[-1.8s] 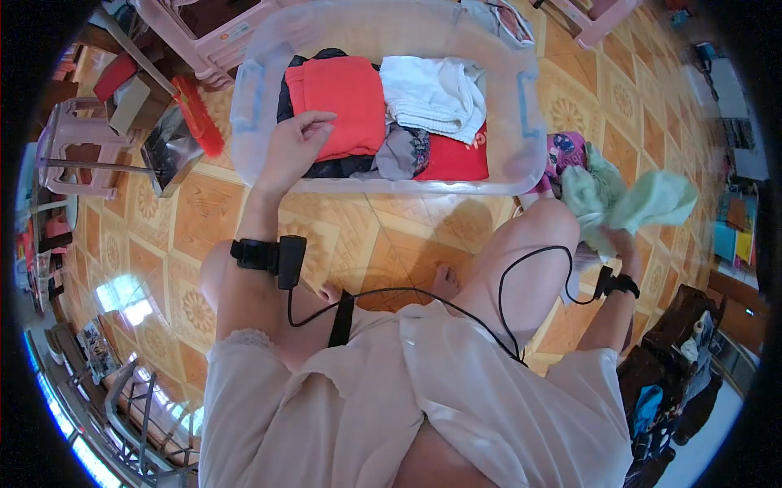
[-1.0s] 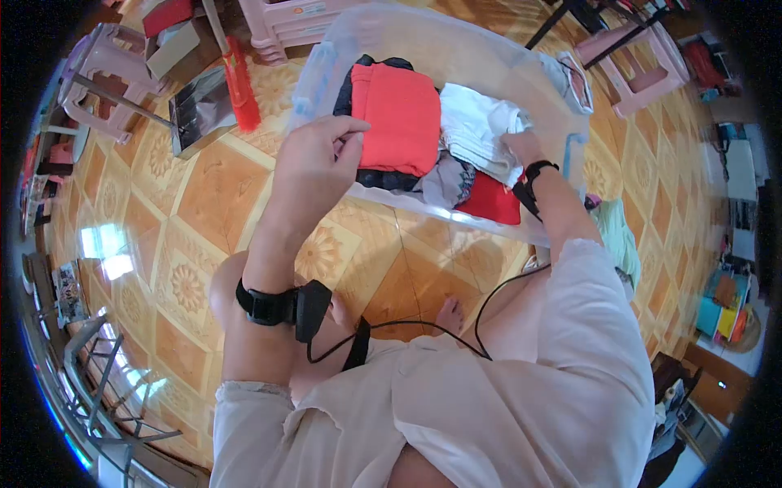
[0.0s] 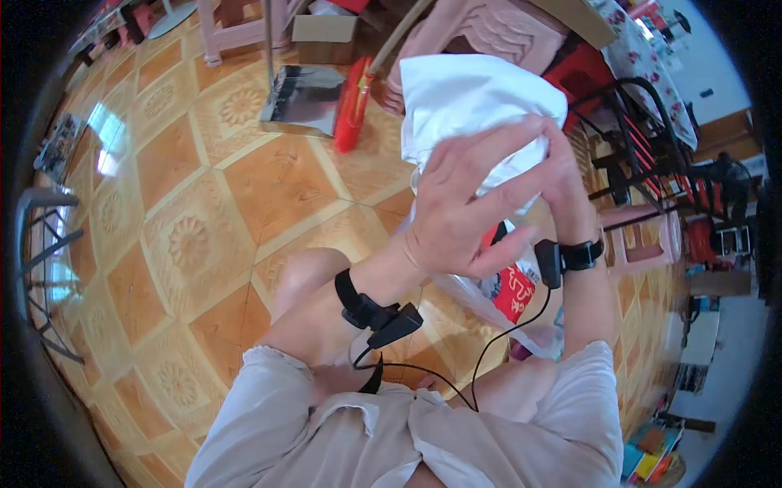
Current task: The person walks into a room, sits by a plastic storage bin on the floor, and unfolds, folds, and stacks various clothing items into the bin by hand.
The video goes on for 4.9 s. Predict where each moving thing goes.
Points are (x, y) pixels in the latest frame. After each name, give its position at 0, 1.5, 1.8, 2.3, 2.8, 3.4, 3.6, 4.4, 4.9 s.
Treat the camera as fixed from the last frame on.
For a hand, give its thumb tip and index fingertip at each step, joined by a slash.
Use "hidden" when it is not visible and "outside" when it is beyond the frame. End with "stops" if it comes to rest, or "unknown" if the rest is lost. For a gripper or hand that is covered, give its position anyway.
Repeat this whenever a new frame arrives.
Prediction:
white shorts with black logo: (477, 110) (414, 132) (434, 140) (500, 155) (548, 201) (538, 232) (537, 234) (525, 234) (539, 248)
left hand: (527, 222)/(543, 176) (332, 128)/(395, 122) (342, 135)/(397, 132) (383, 95)/(404, 103) (463, 166)/(436, 128) (465, 196)/(466, 184) (467, 210)/(470, 197) (464, 203)/(466, 191) (482, 221)/(488, 206)
right hand: (533, 120)/(515, 111) (487, 210)/(488, 183) (496, 169)/(475, 158) (563, 175)/(566, 151) (616, 214)/(619, 193) (580, 263)/(581, 251) (578, 264)/(577, 252) (558, 263)/(554, 259) (575, 264)/(570, 253)

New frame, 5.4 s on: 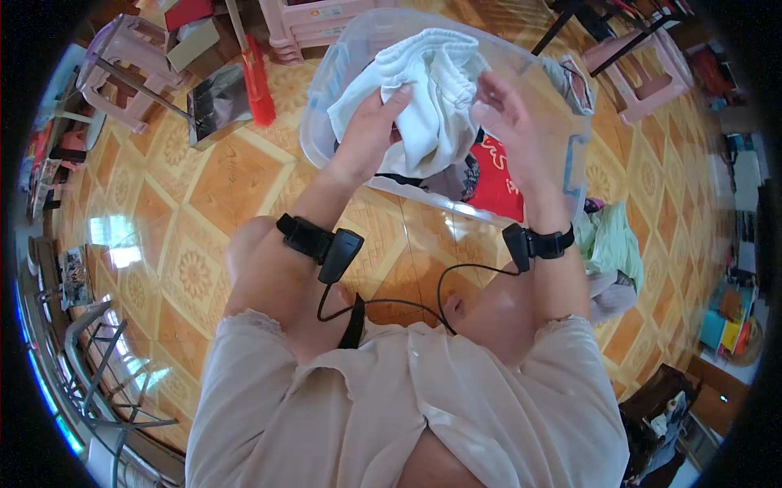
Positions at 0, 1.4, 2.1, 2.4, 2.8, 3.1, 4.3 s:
white shorts with black logo: (422, 100) (461, 67) (347, 96) (344, 96) (353, 94) (386, 101) (530, 130)
left hand: (411, 91)/(419, 83) (309, 27)/(323, 18) (216, 70)/(235, 59) (213, 71)/(229, 60) (232, 53)/(244, 44) (308, 45)/(300, 26) (454, 99)/(440, 36)
right hand: (472, 112)/(484, 76) (598, 83)/(590, 78) (540, 90)/(540, 85) (489, 127)/(505, 117) (471, 141)/(493, 124) (467, 146)/(469, 137) (560, 120)/(553, 107)

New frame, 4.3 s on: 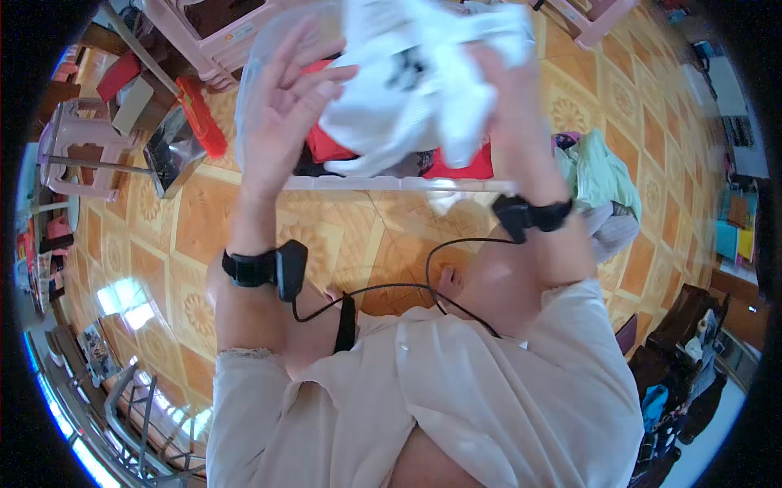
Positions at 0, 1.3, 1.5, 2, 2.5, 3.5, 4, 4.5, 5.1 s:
white shorts with black logo: (422, 83) (532, 187) (547, 204) stops
folded coral garment: (324, 137) (324, 137) (309, 110) (297, 114) (224, 111) (148, 186) (178, 135) (202, 123) (192, 126)
black jacket with patterned gray lining: (397, 167) (397, 167) (397, 167) (397, 167) (397, 167) (397, 167) (397, 167) (397, 167) (319, 117)
left hand: (333, 83)/(305, 26) (247, 113)/(230, 102) (246, 112)/(231, 102) (243, 112)/(229, 104) (215, 109)/(216, 110) (99, 201)/(98, 196) (188, 120)/(173, 109) (211, 121)/(197, 115) (228, 117)/(183, 113)
right hand: (472, 59)/(465, 48) (378, 105)/(392, 102) (349, 117)/(364, 117) (336, 114)/(351, 114) (314, 56)/(322, 53) (201, 163)/(199, 127) (221, 115)/(238, 99) (277, 79)/(283, 89) (317, 117)/(320, 96)

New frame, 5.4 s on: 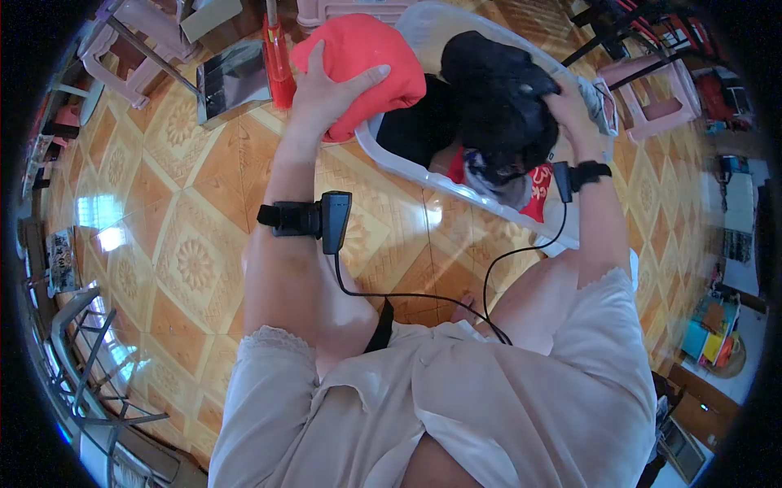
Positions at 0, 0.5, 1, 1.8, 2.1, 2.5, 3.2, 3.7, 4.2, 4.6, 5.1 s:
folded coral garment: (360, 71) (369, 73) (374, 72) (353, 64) (339, 64) (344, 65) (362, 71) (369, 69) (371, 69) (370, 72) (381, 67)
black jacket with patterned gray lining: (501, 112) (517, 132) (514, 137) outside outside (142, 5) (529, 50) (494, 118) (519, 112) (652, 136) (626, 266)
left hand: (384, 77)/(319, 45) (390, 74)/(327, 45) (392, 71)/(335, 46) (379, 70)/(312, 44) (376, 75)/(305, 47) (378, 74)/(304, 47) (383, 74)/(323, 43) (388, 74)/(325, 44) (391, 71)/(332, 43) (384, 70)/(334, 43) (396, 66)/(346, 42)
right hand: (540, 94)/(538, 77) (560, 136)/(563, 126) (533, 150)/(542, 125) outside unknown

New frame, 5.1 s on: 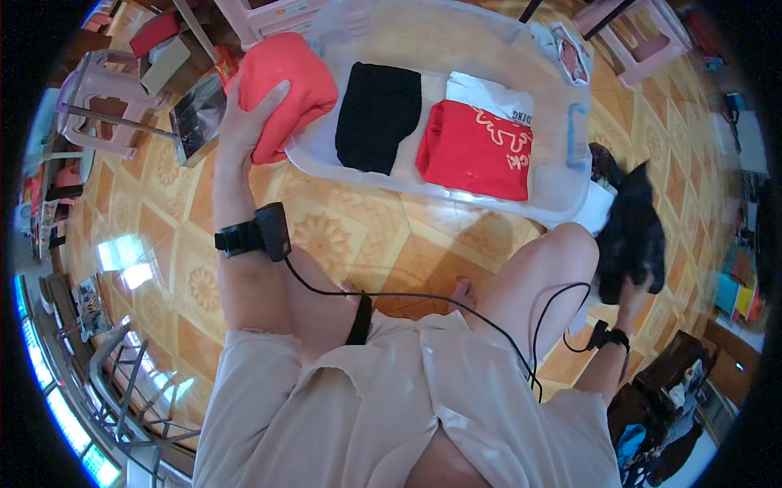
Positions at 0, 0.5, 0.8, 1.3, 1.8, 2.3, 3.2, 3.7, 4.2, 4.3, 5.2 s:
folded coral garment: (283, 88) (278, 91) (276, 92) (275, 88) stops
black jacket with patterned gray lining: (631, 232) (571, 257) stops
black knit garment: (378, 116) (378, 116) (368, 120) (371, 93) (403, 9) outside outside outside outside outside outside
left hand: (287, 85)/(252, 74) (287, 90)/(242, 78) stops
right hand: (632, 273)/(650, 267) (508, 105)/(504, 93) (398, 133)/(386, 116) (402, 50)/(387, 39) outside outside unknown

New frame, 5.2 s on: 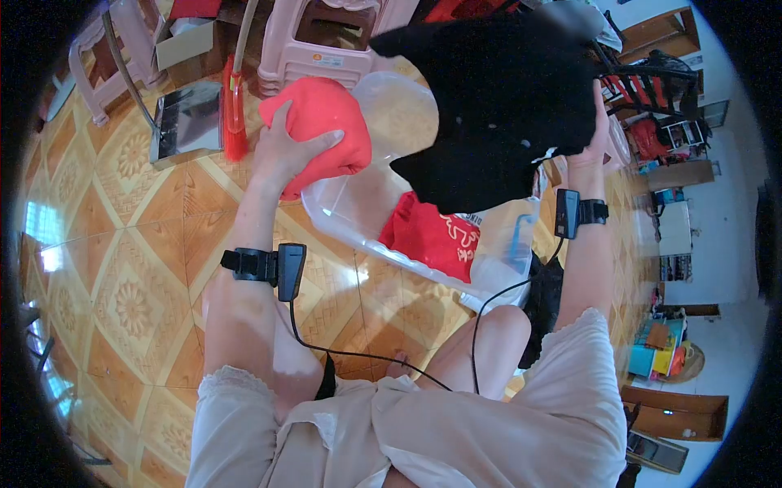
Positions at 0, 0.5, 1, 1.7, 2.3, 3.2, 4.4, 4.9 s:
folded coral garment: (318, 129) (319, 131) (321, 134) (324, 137) (334, 138) stops
black knit garment: (501, 107) (512, 135) (491, 158) (416, 211) (551, 216) (553, 296) stops
left hand: (335, 139)/(284, 103) (335, 140)/(285, 105) (338, 139)/(289, 104) (339, 138)/(292, 104) (347, 132)/(309, 107) (344, 135)/(306, 104) stops
right hand: (595, 86)/(575, 68) (602, 101)/(581, 82) (548, 123)/(527, 112) (442, 231)/(445, 219) (588, 230)/(585, 217) (585, 293)/(589, 290) (468, 219)/(470, 215) (454, 239)/(460, 221)

